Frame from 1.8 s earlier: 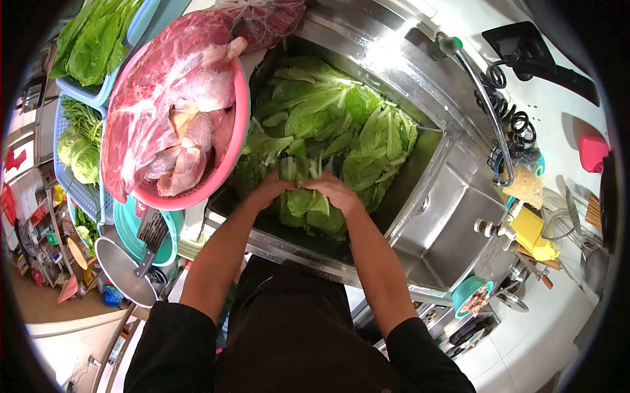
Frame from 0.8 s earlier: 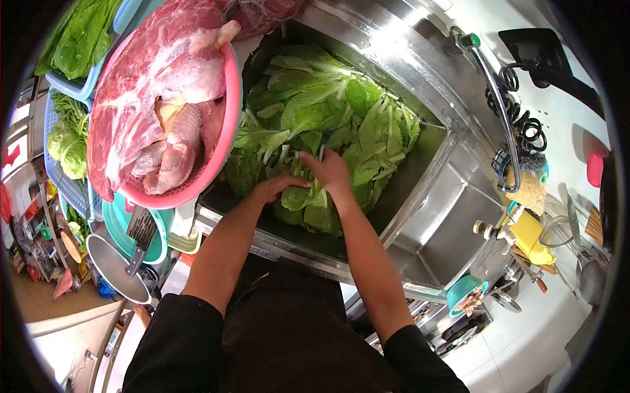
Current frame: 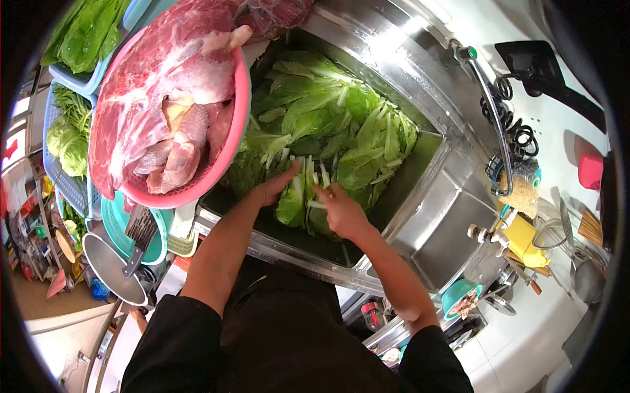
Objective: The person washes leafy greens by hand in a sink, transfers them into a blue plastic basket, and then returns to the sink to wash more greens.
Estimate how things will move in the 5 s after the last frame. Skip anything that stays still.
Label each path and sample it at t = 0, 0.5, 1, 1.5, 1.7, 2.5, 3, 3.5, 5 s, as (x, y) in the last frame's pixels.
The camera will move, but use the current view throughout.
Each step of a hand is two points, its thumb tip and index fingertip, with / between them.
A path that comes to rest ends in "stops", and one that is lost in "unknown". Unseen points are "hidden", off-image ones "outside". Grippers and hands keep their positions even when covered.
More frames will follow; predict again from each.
bunch of leafy greens: (305, 196) (307, 195) (304, 201) (319, 178) (346, 213) (390, 239) (406, 243) (396, 264) hidden
left hand: (302, 167)/(303, 175) (301, 191)/(301, 176) (309, 186)/(301, 177) (314, 190)/(308, 168) (325, 224)/(333, 199) (380, 270)/(389, 247) (397, 278)/(404, 240) (416, 294)/(428, 237) unknown
right hand: (325, 206)/(321, 189) (311, 184)/(316, 177) (309, 176)/(309, 176) (323, 188)/(330, 169) (350, 226)/(362, 199) (391, 260)/(407, 239) (404, 258)/(409, 231) (418, 295)/(427, 230) (415, 294)/(441, 260)

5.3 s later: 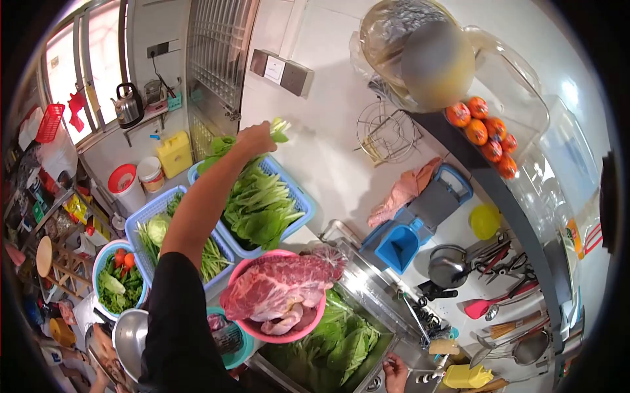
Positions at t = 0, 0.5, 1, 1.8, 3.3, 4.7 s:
bunch of leafy greens: (239, 145) (225, 169) (226, 170) (270, 200) hidden hidden
bunch of leafy greens: hidden hidden hidden (316, 343) (295, 357) (308, 357)
left hand: (274, 151)/(267, 132) (260, 190)/(245, 167) (260, 182)/(247, 159) (332, 353)/(331, 349) (291, 336)/(280, 327) (294, 345)/(286, 341)
right hand: (388, 364)/(390, 357) (378, 373)/(379, 366) (368, 373)/(370, 369) (347, 365)/(342, 364) (299, 342)/(304, 340) (314, 340)/(314, 338)

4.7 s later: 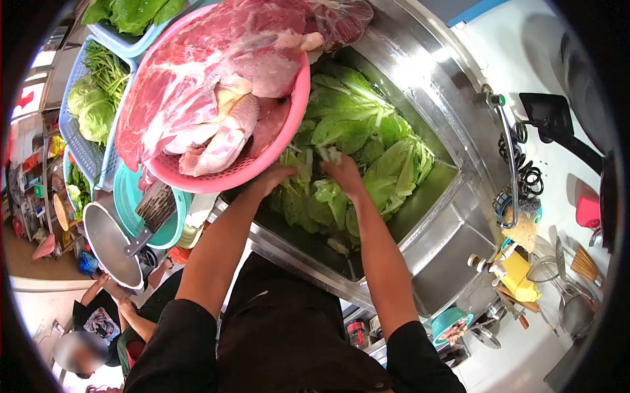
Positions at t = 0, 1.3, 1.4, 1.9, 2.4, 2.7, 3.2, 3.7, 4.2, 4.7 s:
bunch of leafy greens: (313, 195) (309, 198) (310, 199) (343, 205) (353, 230) (325, 226) (359, 221) (327, 225) (328, 207) (320, 202)
left hand: (297, 171)/(289, 163) (284, 182)/(278, 177) (283, 181)/(279, 177) (276, 162)/(272, 154) (273, 163)/(267, 153) (276, 167)/(271, 163) (272, 167)/(268, 165) (275, 177)/(269, 169) (275, 176)/(271, 164) (276, 181)/(272, 169)
right hand: (323, 163)/(327, 158) (312, 170)/(325, 163) (313, 169)/(326, 163) (363, 177)/(364, 173) (347, 206)/(353, 203) (316, 194)/(327, 190) (364, 196)/(372, 184) (334, 193)/(337, 193) (333, 173)/(336, 173) (319, 169)/(323, 161)

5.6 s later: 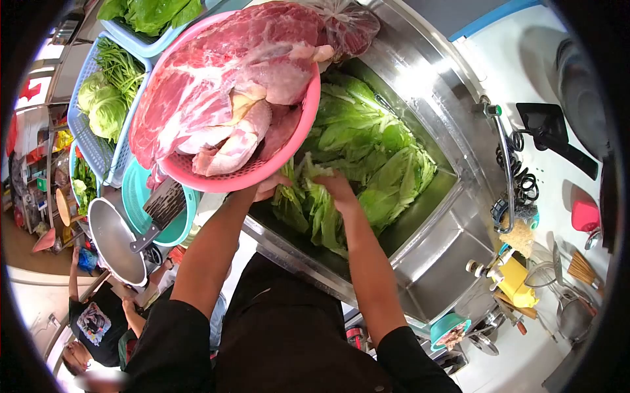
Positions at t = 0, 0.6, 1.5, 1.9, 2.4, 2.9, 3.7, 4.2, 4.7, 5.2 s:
left hand: (288, 183)/(287, 176) (292, 187)/(293, 177) (296, 186)/(297, 176) (295, 178)/(294, 174) (296, 163)/(302, 167) (292, 164)/(300, 166) (312, 188)/(300, 168) (324, 187)/(313, 179) (318, 194)/(315, 180) (316, 192)/(314, 191)
right hand: (312, 179)/(327, 171) (310, 168)/(321, 165) (313, 181)/(325, 168) (315, 181)/(328, 174) (314, 186)/(319, 179) (318, 189)/(325, 179) (315, 178)/(317, 170) (331, 195)/(334, 192) (325, 198)/(339, 197) (325, 195)/(330, 196)

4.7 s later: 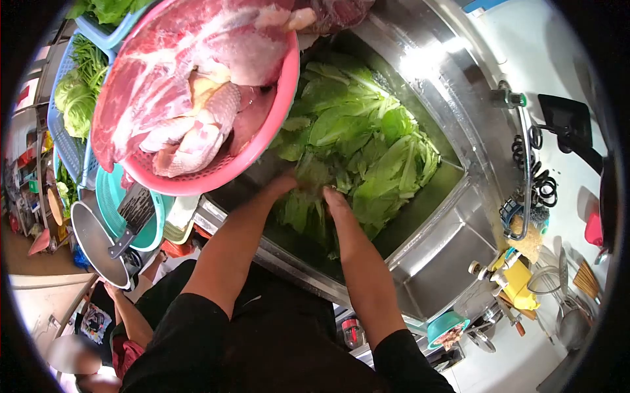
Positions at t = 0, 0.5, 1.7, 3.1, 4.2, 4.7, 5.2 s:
bunch of leafy greens: (309, 203) (310, 207) outside (366, 338) hidden hidden hidden
left hand: (308, 186)/(306, 170) (306, 184)/(304, 182) outside (409, 349)/(427, 294) unknown
right hand: (317, 190)/(332, 187) (316, 188)/(322, 187) outside (466, 377)/(448, 322) (448, 288)/(441, 265) unknown

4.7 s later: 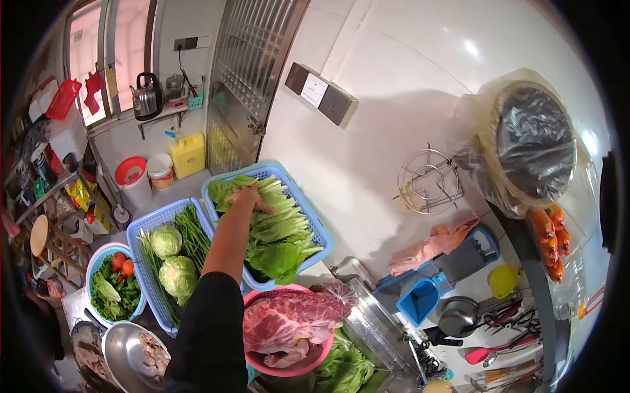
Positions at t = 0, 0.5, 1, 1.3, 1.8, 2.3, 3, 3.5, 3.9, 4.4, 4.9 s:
small bunch of leafy greens: hidden hidden hidden hidden (313, 387) (302, 389) (300, 391) (312, 389) (302, 388) (285, 382) (299, 382)
green leaf with pale stalk: hidden hidden hidden hidden hidden hidden hidden hidden hidden outside (322, 391)

